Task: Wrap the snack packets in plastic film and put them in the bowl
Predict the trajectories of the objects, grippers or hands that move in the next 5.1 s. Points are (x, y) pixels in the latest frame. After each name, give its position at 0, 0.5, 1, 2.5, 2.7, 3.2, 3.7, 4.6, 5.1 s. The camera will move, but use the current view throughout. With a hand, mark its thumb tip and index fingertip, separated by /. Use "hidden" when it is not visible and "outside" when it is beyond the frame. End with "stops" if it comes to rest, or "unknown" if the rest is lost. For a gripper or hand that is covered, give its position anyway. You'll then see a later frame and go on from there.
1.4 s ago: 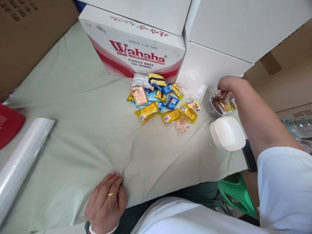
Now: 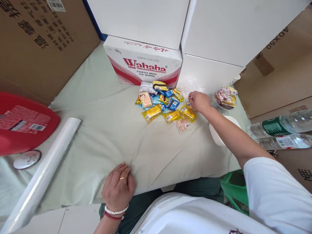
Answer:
clear plastic film sheet: (189, 96) (181, 97) (171, 151) (177, 161) (179, 163) (176, 165) (175, 163) (169, 154) (161, 156)
left hand: (127, 172)/(132, 169) (127, 172)/(131, 169) (177, 159)/(166, 152) (171, 161)/(167, 156) (170, 163)/(165, 163) (177, 173)/(169, 167) unknown
right hand: (191, 97)/(190, 96) (185, 97)/(188, 96) (176, 155)/(175, 154) (185, 155)/(181, 157) (184, 154)/(179, 149) (182, 161)/(179, 153) (193, 149)/(193, 147) (165, 170)/(167, 165) (175, 154)/(175, 157)

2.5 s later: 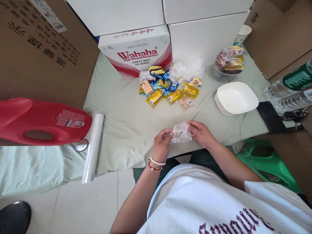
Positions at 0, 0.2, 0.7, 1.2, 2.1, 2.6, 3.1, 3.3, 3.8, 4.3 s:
clear plastic film sheet: (181, 133) (183, 134) (180, 136) (181, 135) (174, 128) (168, 131) (161, 128) (164, 130) (167, 132) (172, 134)
left hand: (175, 133)/(173, 131) (174, 134)/(171, 136) (181, 141)/(175, 139) unknown
right hand: (186, 125)/(184, 129) (186, 126)/(183, 124) (186, 132)/(183, 126) (195, 120)/(196, 120) (171, 141)/(173, 138) (177, 127)/(180, 131) (175, 124)/(178, 125) (181, 119)/(185, 122) (179, 126)/(180, 129) (188, 124)/(191, 126)

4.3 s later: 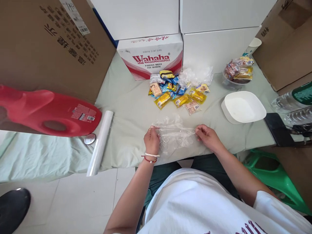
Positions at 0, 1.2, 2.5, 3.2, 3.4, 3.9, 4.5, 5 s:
clear plastic film sheet: (176, 136) (168, 129) (173, 132) (171, 136) stops
white and brown snack packet: (156, 79) (156, 79) (156, 79) (156, 79) (156, 79) (154, 56) (176, 129) (170, 132)
left hand: (152, 125)/(160, 129) (163, 137)/(156, 125) (145, 114)/(145, 117) (156, 136)/(155, 126) (157, 137)/(155, 126) (157, 137)/(155, 126) (158, 136)/(154, 124) (154, 136)/(151, 123)
right hand: (194, 128)/(196, 130) (179, 130)/(184, 118) (162, 155)/(158, 146) (169, 137)/(165, 138) (167, 91)/(165, 92) (153, 65)/(156, 59) (183, 132)/(174, 124) (176, 136)/(168, 124)

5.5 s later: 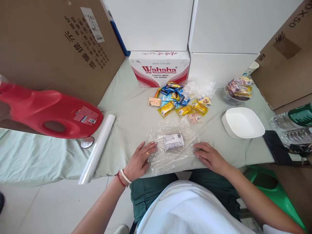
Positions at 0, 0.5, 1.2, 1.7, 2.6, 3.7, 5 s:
clear plastic film sheet: (173, 148) (174, 141) (171, 139) (174, 137) (170, 139) (176, 138) (204, 121)
white and brown snack packet: (174, 141) (174, 141) (172, 141) (175, 141) (168, 139) (172, 137) (204, 121)
left hand: (145, 163)/(159, 150) (153, 154)/(158, 155) (150, 137)/(152, 141) (166, 150)/(168, 142) (160, 131)/(155, 127) (173, 152)/(179, 139) (152, 155)/(153, 152)
right hand: (199, 157)/(193, 156) (192, 133)/(189, 133) (167, 139)/(158, 129) (163, 123)/(165, 126) (166, 145)/(160, 138) (187, 135)/(186, 136) (214, 122)/(212, 119)

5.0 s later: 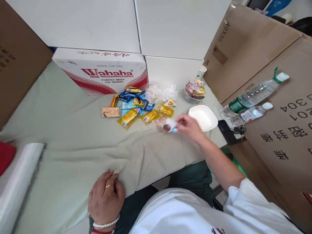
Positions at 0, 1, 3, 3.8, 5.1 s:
clear plastic film sheet: (170, 125) (206, 71) stops
white and brown snack packet: (170, 125) (206, 71) stops
clear plastic film sheet: hidden hidden hidden (153, 94) (166, 146)
left hand: (117, 179)/(118, 175) (116, 181)/(118, 175) (117, 185)/(118, 179) (115, 182)/(118, 178) (155, 154)/(154, 155)
right hand: (179, 125)/(177, 121) (212, 83)/(209, 82) (204, 94)/(201, 93) (159, 97)/(162, 96) (181, 145)/(182, 144)

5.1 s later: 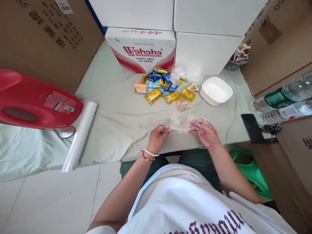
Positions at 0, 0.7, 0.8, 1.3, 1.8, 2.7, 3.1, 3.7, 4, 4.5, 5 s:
clear plastic film sheet: (182, 124) (169, 125) (164, 126) (163, 131) (178, 130) (171, 133) (171, 133) (171, 133) (171, 133) (172, 130) (177, 127)
pale orange cracker packet: (140, 88) (140, 88) (140, 88) (140, 88) (140, 88) (147, 109) (166, 126) (176, 117) (167, 126) stops
left hand: (171, 129)/(169, 130) (148, 120)/(150, 124) (143, 119)/(146, 123) (139, 121)/(138, 117) (158, 130)/(154, 118) (160, 132)/(154, 119) (160, 132)/(154, 118) (159, 137)/(154, 119) (154, 140)/(151, 119) (143, 127)/(143, 115) (159, 135)/(162, 130)
right hand: (197, 124)/(197, 125) (184, 132)/(181, 132) (182, 128)/(181, 129) (178, 118)/(180, 121) (200, 110)/(201, 112) (151, 108)/(146, 107) (173, 130)/(168, 129) (182, 121)/(179, 122) (171, 132)/(168, 129) (157, 158)/(148, 153) unknown

